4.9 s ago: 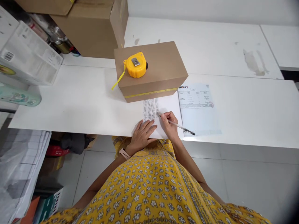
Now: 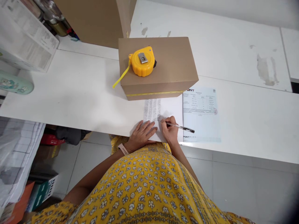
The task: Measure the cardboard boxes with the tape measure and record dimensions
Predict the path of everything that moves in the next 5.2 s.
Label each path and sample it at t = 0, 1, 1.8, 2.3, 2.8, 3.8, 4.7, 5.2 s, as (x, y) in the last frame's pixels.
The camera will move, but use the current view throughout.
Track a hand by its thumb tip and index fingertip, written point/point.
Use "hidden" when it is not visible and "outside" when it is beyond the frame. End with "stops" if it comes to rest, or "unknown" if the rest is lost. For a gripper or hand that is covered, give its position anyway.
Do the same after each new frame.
black and clear pen: (178, 126) (179, 127) (186, 125) (182, 125) (181, 124) (181, 124) (180, 121) (173, 118)
left hand: (157, 143)/(156, 128) (157, 143)/(156, 128) (156, 142)/(156, 128) (157, 143)/(156, 128) (157, 143)/(157, 128) (157, 143)/(157, 128) (157, 143)/(156, 128) (147, 88)/(143, 72)
right hand: (163, 120)/(165, 124) (165, 120)/(167, 124) (170, 118)/(165, 117) (165, 118)/(169, 122) (164, 119)/(167, 123) (164, 119)/(168, 124) (182, 114)/(178, 108) (185, 114)/(181, 106)

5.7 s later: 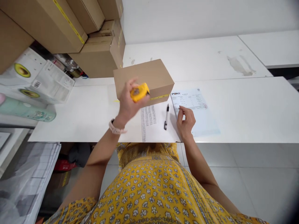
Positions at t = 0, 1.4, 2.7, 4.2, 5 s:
yellow tape measure: (140, 93) (103, 87) (149, 116) (151, 102) (136, 113)
left hand: (148, 97)/(139, 80) (104, 78)/(104, 82) (146, 110)/(151, 109) (149, 91)/(153, 98) (136, 110)/(134, 102)
right hand: (180, 110)/(177, 107) (163, 64)/(165, 71) (133, 60)/(138, 69) (137, 60)/(141, 65) (157, 49)/(156, 55)

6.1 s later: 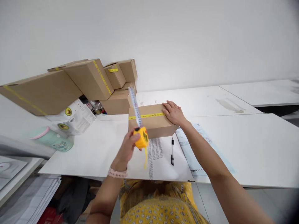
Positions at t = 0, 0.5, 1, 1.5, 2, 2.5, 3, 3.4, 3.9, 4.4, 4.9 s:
yellow tape measure: (141, 138) (159, 154) (159, 156) (160, 159) (159, 160) (141, 154) (126, 142) (129, 142) (149, 178) (151, 167) (140, 119)
left hand: (141, 134)/(142, 130) (160, 148)/(161, 146) (160, 151)/(160, 148) (161, 155)/(160, 150) (161, 157)/(161, 150) (143, 154)/(141, 142) (126, 142)/(125, 136) (131, 141)/(128, 136) (150, 191)/(153, 169) (153, 177)/(151, 147) (140, 124)/(142, 113)
right hand: (163, 109)/(163, 104) (166, 111)/(164, 106) (166, 111)/(160, 105) (164, 112)/(156, 106) (165, 112)/(156, 106) (166, 112)/(159, 104) (168, 120)/(174, 108) (166, 129)/(174, 117) (189, 133)/(184, 127) (165, 160)/(162, 161) (170, 154)/(169, 149)

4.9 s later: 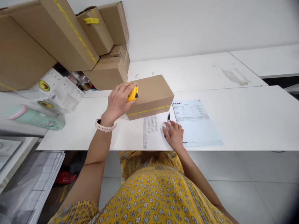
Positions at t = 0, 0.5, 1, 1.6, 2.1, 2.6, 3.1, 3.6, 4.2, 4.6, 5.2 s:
black and clear pen: (167, 123) (172, 122) (162, 130) (145, 117) (150, 120) (147, 122) stops
left hand: (133, 99)/(135, 85) (151, 141)/(151, 129) (158, 150)/(153, 132) (160, 152)/(155, 140) stops
right hand: (165, 128)/(165, 124) (174, 128)/(172, 121) (176, 140)/(171, 140) (156, 132)/(156, 131) (156, 133)/(159, 135) (155, 133)/(157, 134) (155, 133)/(159, 135) stops

